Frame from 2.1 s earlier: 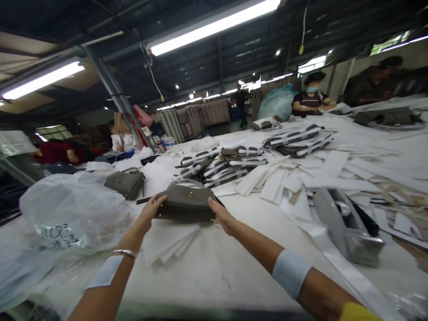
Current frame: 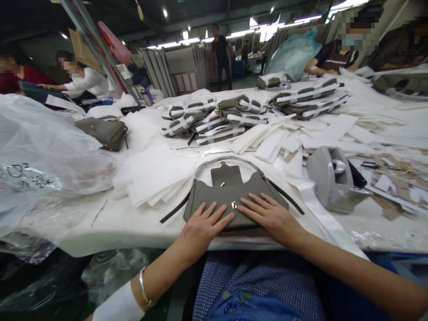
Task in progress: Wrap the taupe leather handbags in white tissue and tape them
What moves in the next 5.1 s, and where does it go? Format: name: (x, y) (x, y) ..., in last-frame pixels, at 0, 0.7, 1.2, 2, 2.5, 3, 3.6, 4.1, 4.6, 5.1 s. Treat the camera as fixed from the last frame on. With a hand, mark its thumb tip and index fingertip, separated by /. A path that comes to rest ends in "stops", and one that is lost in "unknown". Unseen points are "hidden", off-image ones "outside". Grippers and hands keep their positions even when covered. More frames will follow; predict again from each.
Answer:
white tissue sheet: (155, 173) (155, 173) (176, 182) (221, 202) (225, 206) (228, 201) (231, 198) stops
left hand: (214, 226)/(232, 216) (229, 239)/(234, 217) (228, 238)/(231, 217) (226, 235)/(231, 218) (224, 234)/(230, 219) (224, 238)/(229, 222) (229, 210)/(230, 193) (228, 213)/(232, 198) (228, 217)/(231, 201) (223, 219)/(227, 198)
right hand: (258, 218)/(237, 209) (179, 174)/(180, 165) unknown

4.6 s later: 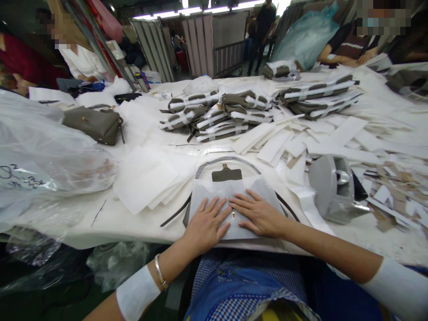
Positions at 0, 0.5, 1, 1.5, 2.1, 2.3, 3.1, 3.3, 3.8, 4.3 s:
white tissue sheet: (232, 207) (232, 205) (232, 201) (231, 202) (232, 207) (232, 207) (238, 213) (238, 211) (236, 212) (236, 216)
left hand: (229, 225)/(232, 208) (224, 226)/(229, 205) (216, 205)/(219, 191) (222, 199)/(217, 191) (220, 197)/(214, 195) (221, 194)/(218, 193) (229, 229)/(236, 205) (232, 228)/(237, 206) (232, 229)/(235, 208) (232, 230)/(234, 213)
right hand: (239, 224)/(229, 206) (240, 225)/(229, 203) (246, 200)/(239, 190) (242, 195)/(243, 189) (237, 195)/(243, 194) (237, 197)/(242, 192) (236, 191)/(242, 188) (229, 173)/(232, 171) (237, 195)/(228, 191) (241, 219)/(232, 210)

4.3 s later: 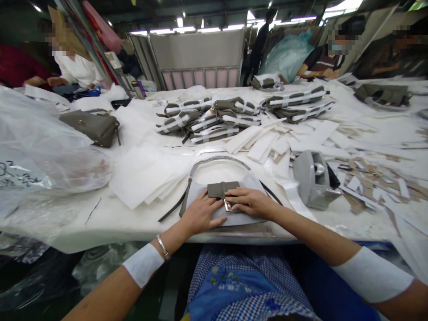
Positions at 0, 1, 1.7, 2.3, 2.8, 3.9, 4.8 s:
left hand: (225, 219)/(227, 203) (224, 220)/(231, 211) (224, 219)/(229, 212) (224, 220)/(229, 212) (224, 220)/(229, 212) (224, 220)/(228, 212) (223, 219)/(220, 215)
right hand: (233, 208)/(225, 201) (231, 209)/(225, 201) (228, 209)/(222, 200) (232, 198)/(229, 197) (227, 199)/(229, 200) (223, 200)/(223, 204) (227, 214)/(225, 204)

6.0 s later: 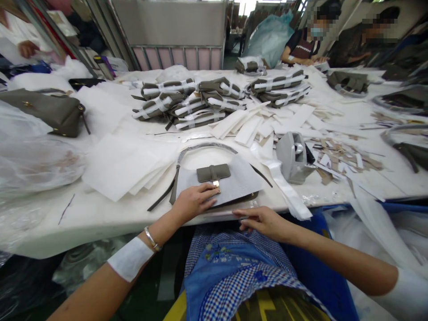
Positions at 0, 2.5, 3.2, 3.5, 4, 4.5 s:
white rectangular foam pad: hidden hidden hidden (272, 126) (218, 169) (207, 175)
right hand: (241, 222)/(232, 214) (325, 164)/(323, 161) (258, 134)/(265, 125) (262, 127)/(265, 125) (241, 181)/(235, 176) (226, 182)/(212, 172)

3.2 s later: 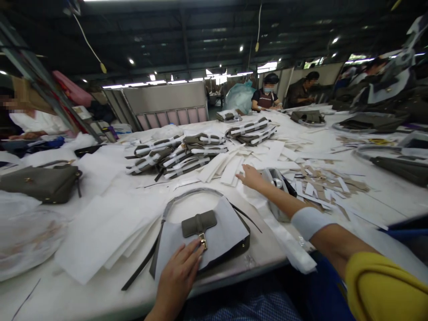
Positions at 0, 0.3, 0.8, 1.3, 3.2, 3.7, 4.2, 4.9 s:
white rectangular foam pad: hidden (249, 166) (199, 223) (190, 231) hidden (204, 237) stops
long thin white tissue strip: hidden hidden hidden hidden outside (283, 273) (218, 264) (228, 252)
right hand: (238, 175)/(243, 166) (241, 168)/(244, 166) (221, 235)/(218, 228) (210, 237)/(195, 226) outside (297, 315)/(271, 278) (224, 268)/(216, 262) (250, 245)/(253, 239)

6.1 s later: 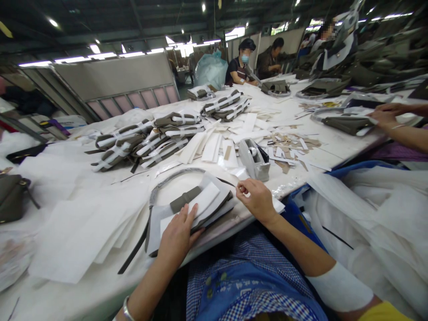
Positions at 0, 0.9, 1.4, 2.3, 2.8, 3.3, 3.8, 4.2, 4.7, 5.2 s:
long thin white tissue strip: (215, 217) (217, 215) (218, 215) (218, 214) (217, 214) (217, 214) (214, 218) (209, 224) (215, 218) (215, 218)
left hand: (197, 228)/(195, 206) (199, 227)/(195, 206) (199, 228)/(196, 206) (199, 227)/(196, 206) (199, 226)/(195, 206) (199, 227)/(195, 206) (198, 228)/(196, 207) (196, 226)/(202, 208) stops
right hand: (241, 187)/(240, 190) (255, 221)/(250, 222) (261, 208)/(258, 210) (266, 215)/(261, 223) (251, 253)/(237, 220) (246, 226)/(237, 221) (225, 213)/(209, 205) (222, 210)/(207, 207) (231, 206)/(225, 194) (223, 206)/(225, 203)

